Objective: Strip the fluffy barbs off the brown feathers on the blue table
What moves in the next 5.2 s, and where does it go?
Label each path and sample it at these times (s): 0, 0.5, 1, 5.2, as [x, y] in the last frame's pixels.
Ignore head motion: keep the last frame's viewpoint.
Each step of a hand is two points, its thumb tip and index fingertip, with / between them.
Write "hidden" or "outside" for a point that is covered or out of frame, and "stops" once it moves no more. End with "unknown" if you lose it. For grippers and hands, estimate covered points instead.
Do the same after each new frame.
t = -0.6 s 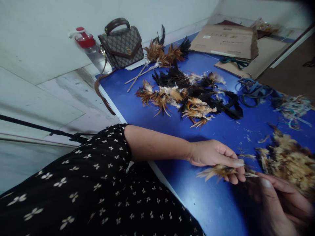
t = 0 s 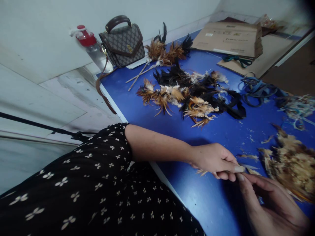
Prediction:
small bunch of brown feathers: [221, 170] [223, 172] [222, 171] [225, 157]
left hand: [255, 181]/[238, 176] [251, 185]/[237, 180] [249, 179]/[234, 176] [248, 155]/[236, 157]
right hand: [242, 176]/[244, 175] [243, 178]/[246, 174] [237, 179]/[239, 171] unknown

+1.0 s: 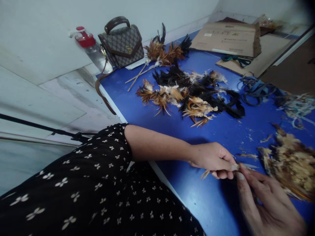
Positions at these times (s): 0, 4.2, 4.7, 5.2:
small bunch of brown feathers: [221, 170] [225, 156] [223, 155] [226, 157]
left hand: [249, 179]/[234, 176] [247, 155]/[236, 157] [245, 150]/[234, 154] [243, 158]/[238, 160]

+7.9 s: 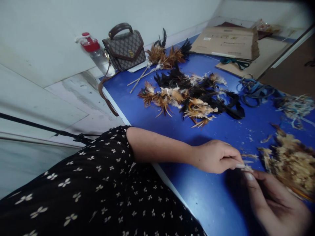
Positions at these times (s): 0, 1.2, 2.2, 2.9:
small bunch of brown feathers: [231, 162] [228, 159] [228, 158] [228, 154]
tuft of dark feathers: [243, 180] [231, 173] [237, 179] [232, 176]
left hand: [243, 173]/[239, 172] [252, 166]/[241, 160] [241, 165]/[247, 170] [250, 173]/[245, 165]
right hand: [246, 179]/[245, 174] [233, 176]/[241, 167] [240, 178]/[243, 172] [235, 175]/[239, 170]

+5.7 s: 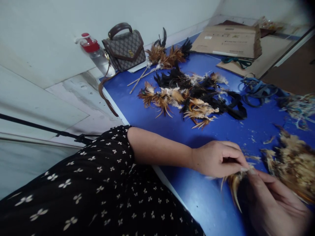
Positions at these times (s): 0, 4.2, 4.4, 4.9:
small bunch of brown feathers: [235, 179] [235, 189] [230, 188] [231, 170]
tuft of dark feathers: hidden [256, 188] [245, 190] hidden
left hand: [248, 177]/[245, 174] [242, 197]/[238, 177] [240, 197]/[238, 180] [244, 184]/[234, 180]

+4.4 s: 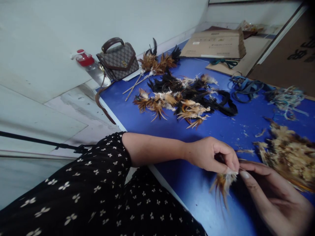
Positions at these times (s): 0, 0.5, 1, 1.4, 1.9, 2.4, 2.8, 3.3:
small bunch of brown feathers: [224, 182] [224, 164] [224, 166] [224, 178] [233, 188] [211, 174] [214, 173] [222, 165]
curled translucent white strip: hidden [231, 177] [228, 178] [232, 177] [242, 182] [235, 174] [240, 173] [237, 162]
left hand: [234, 189]/[230, 173] [238, 176]/[228, 174] [236, 176]/[230, 176] [230, 167]/[224, 170] [240, 183]/[234, 175] [235, 171]/[228, 166] [245, 168]/[231, 158] [238, 163]/[235, 161]
right hand: [240, 178]/[241, 166] [240, 174]/[244, 163] [240, 177]/[242, 168] [244, 171]/[247, 171] unknown

